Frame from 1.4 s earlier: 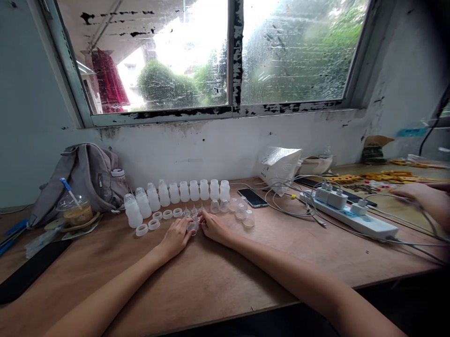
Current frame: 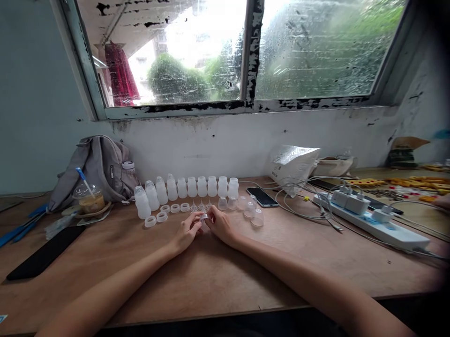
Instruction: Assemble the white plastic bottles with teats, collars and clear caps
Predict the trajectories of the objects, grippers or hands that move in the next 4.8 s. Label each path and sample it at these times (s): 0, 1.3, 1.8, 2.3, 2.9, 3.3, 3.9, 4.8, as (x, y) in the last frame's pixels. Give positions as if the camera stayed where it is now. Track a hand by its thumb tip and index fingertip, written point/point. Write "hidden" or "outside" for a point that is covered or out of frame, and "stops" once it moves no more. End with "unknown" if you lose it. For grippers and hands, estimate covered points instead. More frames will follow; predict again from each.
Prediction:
white plastic bottle: (182, 188) (182, 188) (182, 188) (186, 203) (192, 216) (194, 219) (193, 221) (190, 223)
white screw collar: (201, 218) (205, 215) (210, 212) (204, 204) (203, 211) (202, 215) (202, 216) (201, 219)
clear silicone teat: (203, 216) (206, 214) (210, 214) (204, 206) (208, 211) (207, 214) stops
left hand: (201, 222)/(205, 215) (203, 214)/(206, 208) (186, 186)/(184, 183) (189, 195)/(192, 192) (199, 222)/(195, 208) (199, 227)/(198, 211) (197, 228)/(198, 211) (197, 233)/(198, 213)
right hand: (208, 219)/(208, 217) (209, 216)/(205, 213) (213, 214)/(204, 208) (206, 212)/(206, 196) (210, 211)/(205, 206) (209, 212)/(207, 210) (210, 211)/(210, 212) (209, 214)/(209, 217)

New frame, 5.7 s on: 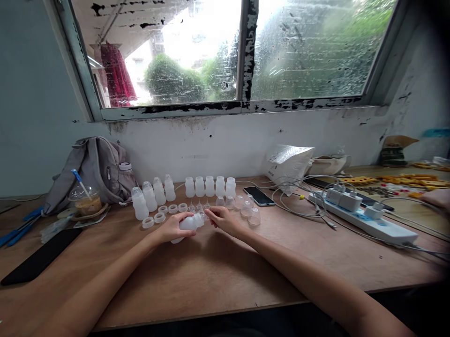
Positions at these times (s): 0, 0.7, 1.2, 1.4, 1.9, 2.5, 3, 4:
white plastic bottle: (185, 227) (185, 227) (184, 227) (184, 227) (185, 227) (191, 227) (195, 231) (192, 232)
white screw collar: (198, 220) (198, 220) (198, 219) (198, 220) (198, 222) (202, 225) (204, 229) (204, 230)
left hand: (195, 233)/(196, 217) (194, 232)/(196, 216) (194, 231)/(195, 216) (194, 232)/(195, 217) (195, 234)/(198, 217) (198, 239)/(199, 221) (201, 243)/(200, 228) (199, 245)/(198, 230)
right hand: (207, 211)/(213, 222) (206, 216)/(206, 217) (206, 216)/(206, 215) (206, 215)/(206, 216) (204, 217)/(207, 220) (200, 228)/(201, 224) (200, 226)/(210, 235) (200, 235)/(204, 228)

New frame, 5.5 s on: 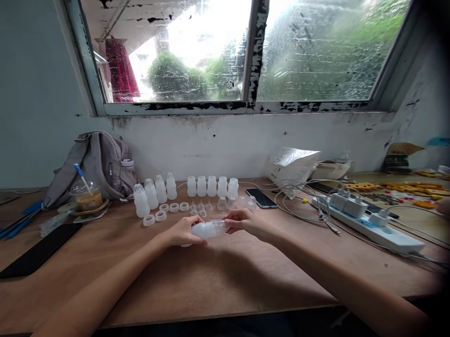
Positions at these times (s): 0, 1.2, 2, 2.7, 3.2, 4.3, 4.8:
white plastic bottle: (201, 231) (197, 220) (185, 188) (181, 187) stops
white screw collar: (213, 228) (201, 207) (185, 177) (180, 178) stops
white screw collar: (160, 215) (160, 215) hidden hidden hidden (185, 214) (190, 224)
clear bottle cap: (221, 227) (203, 203) (185, 172) (181, 174) stops
left hand: (206, 245)/(205, 229) (203, 223)/(199, 208) (176, 212)/(176, 208) (168, 210)/(167, 210) (171, 211)/(171, 210) (189, 218)/(188, 209) (194, 232)/(195, 220)
right hand: (224, 221)/(223, 223) (203, 198)/(199, 198) (184, 175)/(182, 170) (182, 174)/(180, 171) (184, 174)/(179, 170) (195, 227)/(191, 225) (203, 221)/(194, 218)

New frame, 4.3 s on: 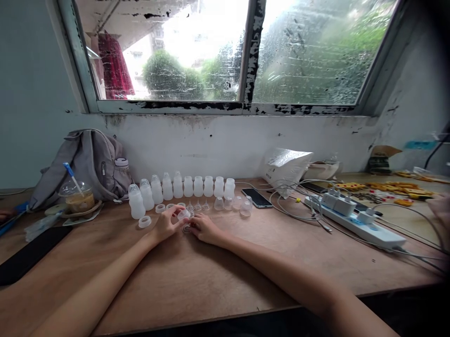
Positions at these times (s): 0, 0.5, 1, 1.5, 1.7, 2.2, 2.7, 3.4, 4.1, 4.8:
white plastic bottle: (188, 186) (188, 186) (188, 186) (188, 186) (188, 186) (188, 186) (188, 186) (188, 186) (199, 214) (197, 215)
white screw collar: (183, 215) (187, 225) (188, 223) (191, 221) (192, 221) (194, 222) (194, 220) (179, 209) (181, 210) (183, 211)
clear silicone teat: (188, 227) (194, 221) (190, 221) (193, 220) (194, 220) (196, 221) (196, 219) (175, 210) stops
left hand: (186, 219)/(186, 209) (192, 233)/(193, 221) (188, 216)/(190, 219) (191, 215)/(193, 218) (192, 217)/(194, 219) (192, 223)/(197, 221) (195, 216)/(193, 213) (177, 206)/(172, 203) (178, 207)/(181, 205) (179, 206)/(181, 209)
right hand: (192, 228)/(188, 226) (200, 221)/(192, 219) (199, 225)/(190, 217) (197, 221)/(196, 219) (197, 222)/(198, 220) (199, 222)/(198, 218) (200, 220)/(195, 216) (192, 184)/(188, 177) (197, 202)/(199, 195) (196, 221)/(196, 208)

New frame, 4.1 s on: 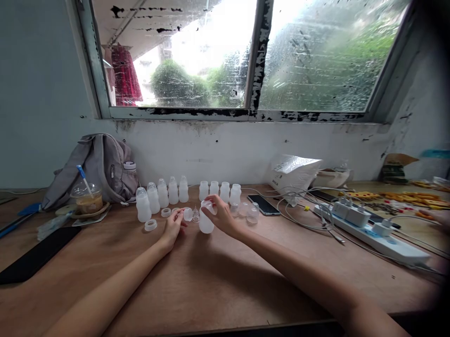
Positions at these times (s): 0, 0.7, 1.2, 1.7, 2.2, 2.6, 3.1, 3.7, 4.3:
white plastic bottle: (206, 219) (204, 220) (205, 222) (206, 222) (206, 223) (210, 228) (206, 224) (208, 230) (206, 227)
white screw collar: (188, 214) (190, 216) (192, 218) (193, 217) (193, 219) (194, 218) (195, 218) (195, 218) (194, 222)
left hand: (185, 211)/(187, 210) (186, 210)/(188, 213) (188, 212)/(187, 215) (189, 215)/(190, 206) (190, 216)/(189, 209) (190, 213)/(188, 205) (195, 213)/(197, 212) (193, 213)/(198, 211) (194, 216)/(198, 220)
right hand: (205, 206)/(206, 200) (203, 226)/(202, 213) (204, 229)/(202, 213) (203, 230)/(203, 214) (203, 231)/(203, 216) (203, 230)/(201, 227) (201, 233)/(202, 217) (203, 228)/(200, 230) (201, 237)/(203, 225)

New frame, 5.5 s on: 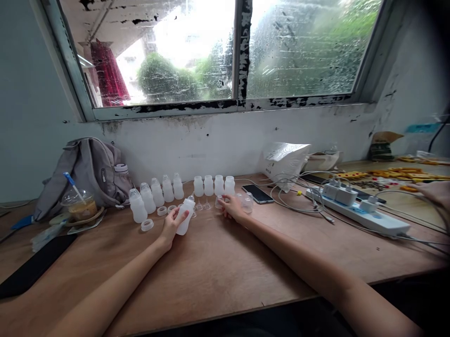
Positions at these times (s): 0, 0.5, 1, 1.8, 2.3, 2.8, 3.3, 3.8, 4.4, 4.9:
white plastic bottle: (184, 219) (187, 222) (188, 223) (188, 224) (194, 229) (196, 231) (197, 231) (196, 225) (189, 186) (187, 189)
white screw collar: (189, 204) (195, 209) (198, 211) (198, 212) (207, 224) (210, 228) (211, 228) (207, 218) (190, 174) (187, 179)
clear silicone teat: (192, 198) (199, 203) (203, 205) (203, 207) (214, 221) (217, 226) (217, 227) hidden hidden hidden
clear bottle cap: (219, 203) (208, 199) (204, 205) (204, 207) (215, 221) (217, 226) (218, 227) (213, 215) (190, 169) (187, 174)
left hand: (188, 212)/(187, 210) (191, 215)/(191, 213) (193, 218)/(193, 215) (193, 218)/(193, 216) (201, 230)/(200, 223) (204, 235)/(203, 228) (206, 236)/(204, 227) (197, 221)/(200, 219) (182, 219)/(175, 206) (177, 220)/(171, 212)
right hand: (217, 199)/(220, 196) (216, 197)/(212, 197) (210, 205)/(205, 202) (211, 205)/(206, 203) (213, 200)/(206, 211) (209, 204)/(208, 220) (209, 205)/(208, 221) (212, 200)/(209, 209) (188, 172)/(187, 166) (185, 178)/(184, 172)

